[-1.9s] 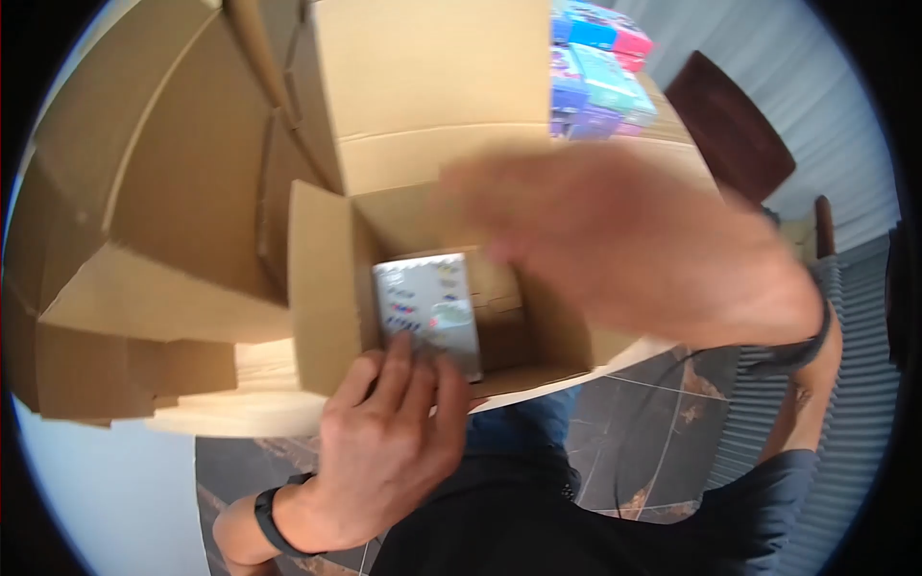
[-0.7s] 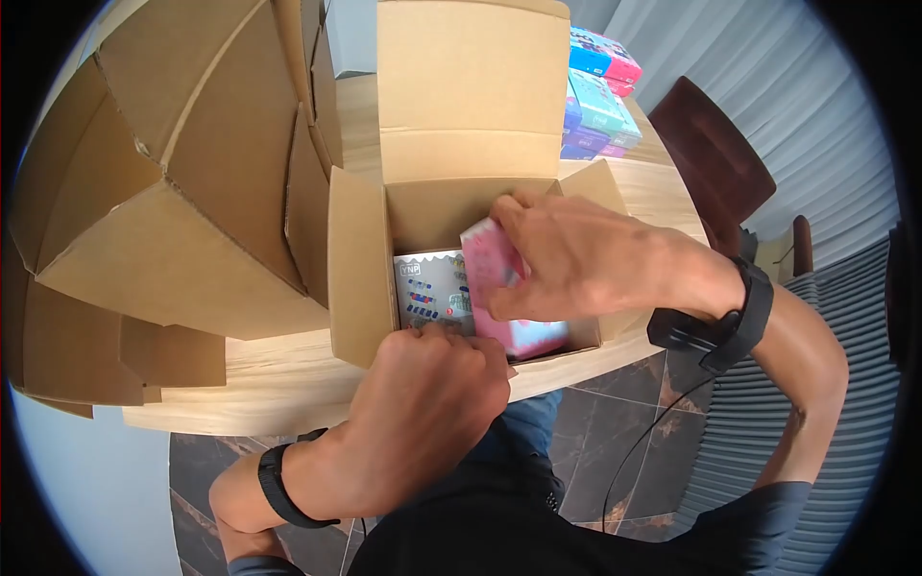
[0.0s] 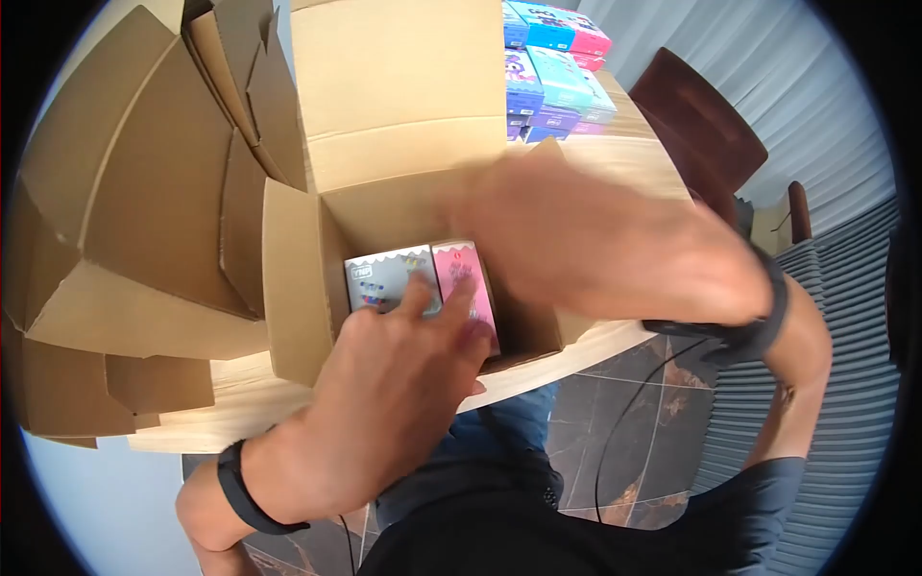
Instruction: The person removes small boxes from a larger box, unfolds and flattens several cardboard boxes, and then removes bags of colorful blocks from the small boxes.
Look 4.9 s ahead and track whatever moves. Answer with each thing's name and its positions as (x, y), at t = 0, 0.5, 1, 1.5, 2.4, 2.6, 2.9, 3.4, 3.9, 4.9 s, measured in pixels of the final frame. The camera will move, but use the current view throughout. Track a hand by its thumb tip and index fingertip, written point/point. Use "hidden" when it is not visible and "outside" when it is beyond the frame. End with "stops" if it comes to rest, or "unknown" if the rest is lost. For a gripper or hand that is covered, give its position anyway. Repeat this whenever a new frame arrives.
pink and blue bear toy box: (602, 210) (601, 208) (622, 247) (640, 234) (602, 294) (615, 294) (631, 312) (527, 221) (514, 291) (496, 293)
left hand: (464, 364)/(469, 325) (459, 370)/(444, 347) (458, 379)/(443, 348) (558, 444)/(557, 410) (603, 286)/(592, 242) (610, 303)/(631, 291) (615, 339)/(641, 322) (462, 413)/(461, 328) (446, 394)/(417, 382) (447, 387)/(426, 353)
right hand: (507, 228)/(477, 211) (583, 267)/(581, 176) (574, 246)/(568, 174) (648, 264)/(636, 204) (626, 292)/(611, 258) (641, 304)/(620, 269) (636, 329)/(637, 294) (518, 146)/(489, 92) (474, 232)/(490, 216) (490, 263)/(480, 210)

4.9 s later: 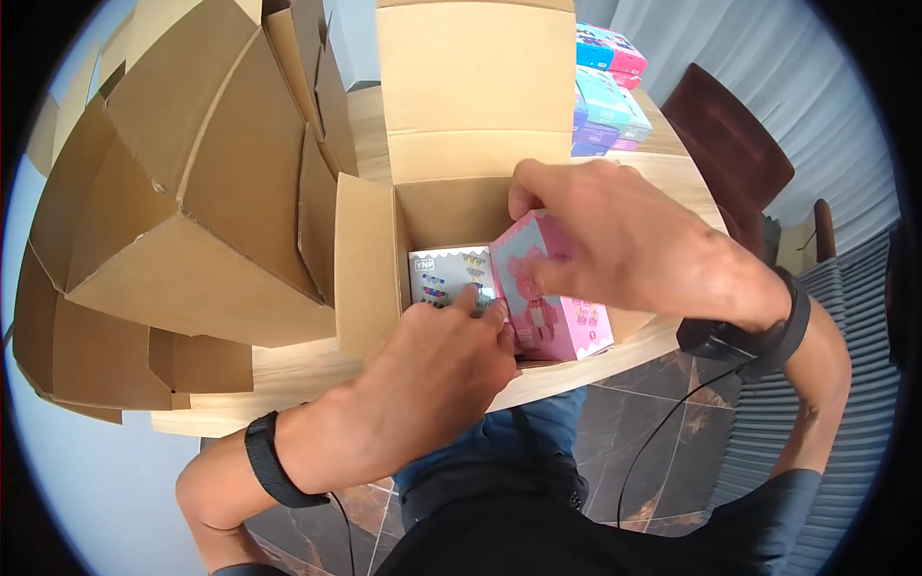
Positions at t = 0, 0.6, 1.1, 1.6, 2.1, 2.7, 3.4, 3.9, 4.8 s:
brown cardboard box with lid: (475, 223) (469, 217) (459, 219) (463, 204) (484, 188) (499, 186) (492, 199) (492, 199) (480, 195)
pink and blue bear toy box: (549, 288) (523, 291) (519, 288) (524, 281) (535, 252) stops
mint green toy box: (602, 101) (602, 101) (602, 101) (602, 101) (602, 101) (602, 101) (598, 95) (693, 80) (466, 274)
left hand: (498, 376)/(479, 343) (473, 371)/(445, 358) (496, 363)/(467, 367) (501, 351)/(473, 354) (558, 389)/(539, 313) (428, 318)/(352, 264) (565, 340)/(512, 261) (422, 356)/(324, 311) (436, 330)/(373, 250)
right hand: (548, 260)/(539, 213) (542, 289)/(511, 226) (557, 296)/(467, 259) (538, 293)/(530, 252) (588, 249)/(562, 200) (680, 140)/(680, 113) (588, 96)/(599, 74) (720, 106)/(702, 48) (468, 303)/(473, 200)

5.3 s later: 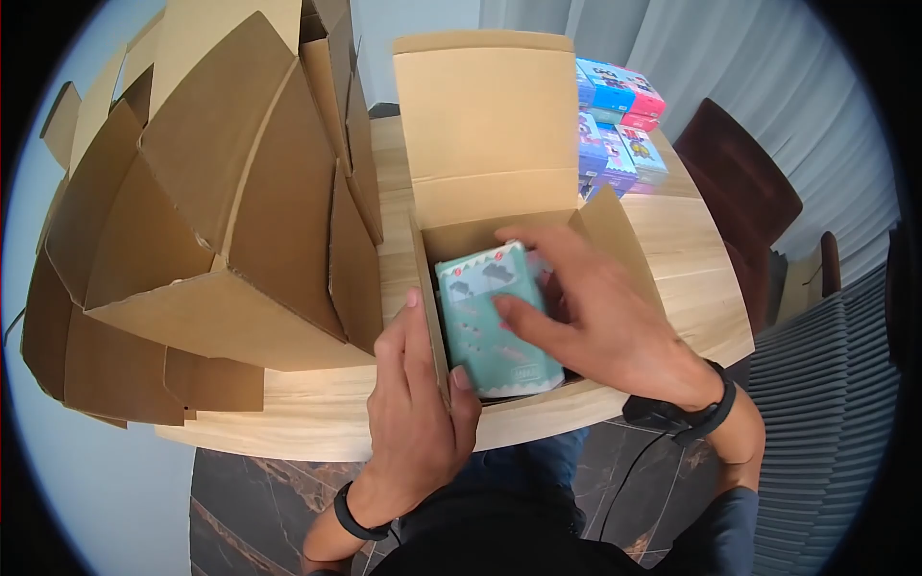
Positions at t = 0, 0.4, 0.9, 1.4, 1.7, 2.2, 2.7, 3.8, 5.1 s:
brown cardboard box with lid: (507, 242) (521, 261) (519, 238) (516, 237) (532, 238) (522, 248) (523, 237) (525, 235) (537, 247)
pink and blue bear toy box: (542, 276) (542, 276) (542, 276) (542, 276) (542, 276) (542, 276) (542, 276) (542, 276) (693, 139)
mint green toy box: (497, 320) (492, 203) (543, 298) (507, 327) (511, 319) (511, 319) (532, 304) (655, 141) (655, 141)
left hand: (453, 366)/(416, 292) (447, 363)/(418, 287) (473, 374)/(368, 298) (470, 366)/(471, 276) (498, 364)/(474, 280) (539, 375)/(515, 280) (545, 377)/(515, 290) (474, 351)/(390, 272) (489, 391)/(396, 339)
right hand: (515, 305)/(515, 237) (546, 212)/(483, 167) (583, 266)/(586, 228) (551, 334)/(533, 282) (673, 320)/(675, 241) (610, 353)/(631, 276) (575, 381)/(601, 258) (663, 126)/(656, 111) (702, 138)/(695, 148)

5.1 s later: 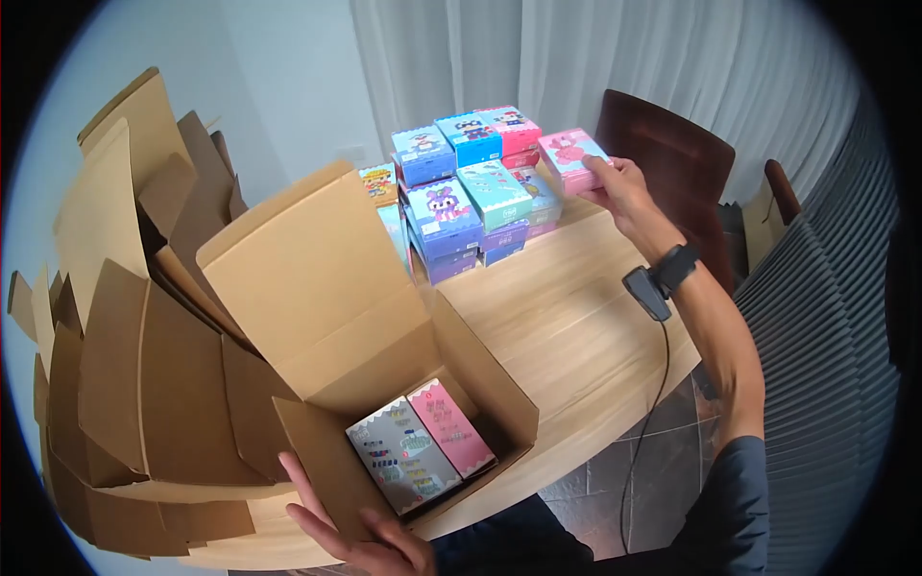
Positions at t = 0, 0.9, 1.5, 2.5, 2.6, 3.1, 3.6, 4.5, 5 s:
brown cardboard box with lid: (382, 382) (382, 389) (386, 378) (383, 378) (382, 370) (371, 423) (400, 407) (541, 482) (476, 452)
gray toy box: (402, 456) (402, 456) (402, 456) (418, 435) (415, 436) (585, 323) (461, 164) (428, 202) (428, 202)
pink toy box: (451, 428) (480, 444) (494, 176) (499, 184) stops
pink and blue bear toy box: (575, 158) (549, 190) stops
left hand: (366, 514)/(271, 494) (383, 500)/(295, 470) (377, 505)/(308, 468) (390, 504)/(312, 480) (380, 501)/(303, 473) (366, 558)/(284, 546) (384, 563)/(355, 518) (411, 556)/(421, 535) (405, 452)/(420, 442)
right hand: (583, 154)/(580, 166) (442, 436)/(446, 388) (497, 148)/(504, 157) (385, 421)/(423, 388) (389, 431)/(421, 381) (575, 340)/(607, 253) (436, 146)/(436, 168) (657, 490)/(659, 417) (563, 565)/(523, 478)

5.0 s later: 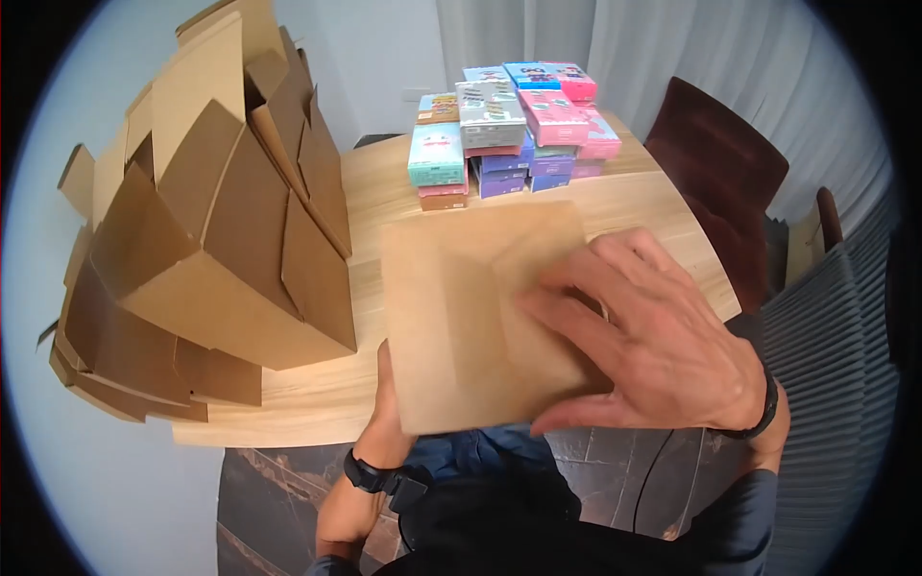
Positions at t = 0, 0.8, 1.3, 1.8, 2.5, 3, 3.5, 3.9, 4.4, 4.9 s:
brown cardboard box with lid: (497, 317) (461, 357) (449, 355) (502, 355) (569, 337) (522, 359) (663, 327) (668, 291) (653, 269) (662, 262)
brown cardboard box with lid: (209, 230) (209, 230) (209, 230) (209, 230) (209, 230) (209, 230) (209, 230) (209, 230) (209, 230) (139, 263)
left hand: (429, 328)/(445, 323) (431, 289)/(420, 281) (279, 235)/(333, 319) (345, 240)/(356, 332) (385, 332)/(417, 284) (449, 444)/(475, 408) (594, 453)/(618, 394) (623, 420)/(639, 355) (245, 330)/(138, 243) (175, 143)/(189, 129)
right hand: (561, 434)/(539, 306) (499, 356)/(474, 287) (519, 345)/(518, 321) (606, 387)/(627, 325) (776, 320)/(799, 244) (610, 453)/(630, 410) (742, 332)/(743, 320) (670, 262)/(686, 240) (674, 263)/(672, 223) (515, 380)/(518, 280)

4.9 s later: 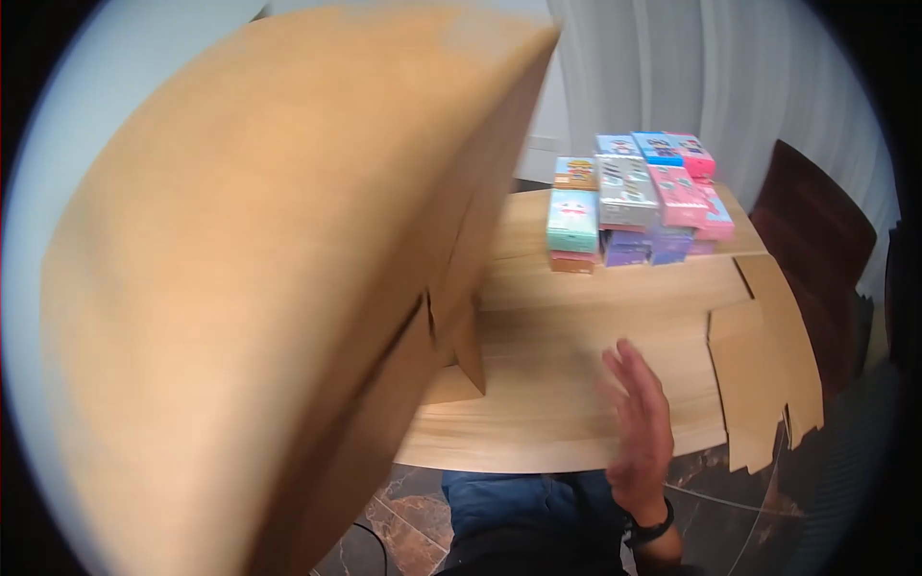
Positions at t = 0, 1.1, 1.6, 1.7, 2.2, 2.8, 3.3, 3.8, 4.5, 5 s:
brown cardboard box with lid: (288, 274) (602, 449) (593, 451) (587, 449) (555, 448) (553, 471) (557, 449) (675, 449) (745, 488) (784, 380)
left hand: (377, 197)/(385, 184) (568, 459)/(576, 398) (566, 432)/(580, 398) (569, 429)/(582, 401) (504, 324)/(494, 389) (518, 419)/(541, 371) (484, 379)/(488, 362) (572, 537)/(614, 486) outside/(731, 563) (724, 415)/(737, 372)
right hand: (623, 443)/(639, 361) (625, 391)/(615, 377) (613, 459)/(612, 445) (613, 453)/(608, 442) (605, 449)/(608, 443) (590, 450)/(596, 437) (627, 513)/(655, 448) (705, 499)/(712, 472) (774, 535)/(787, 503) (806, 447)/(799, 439)

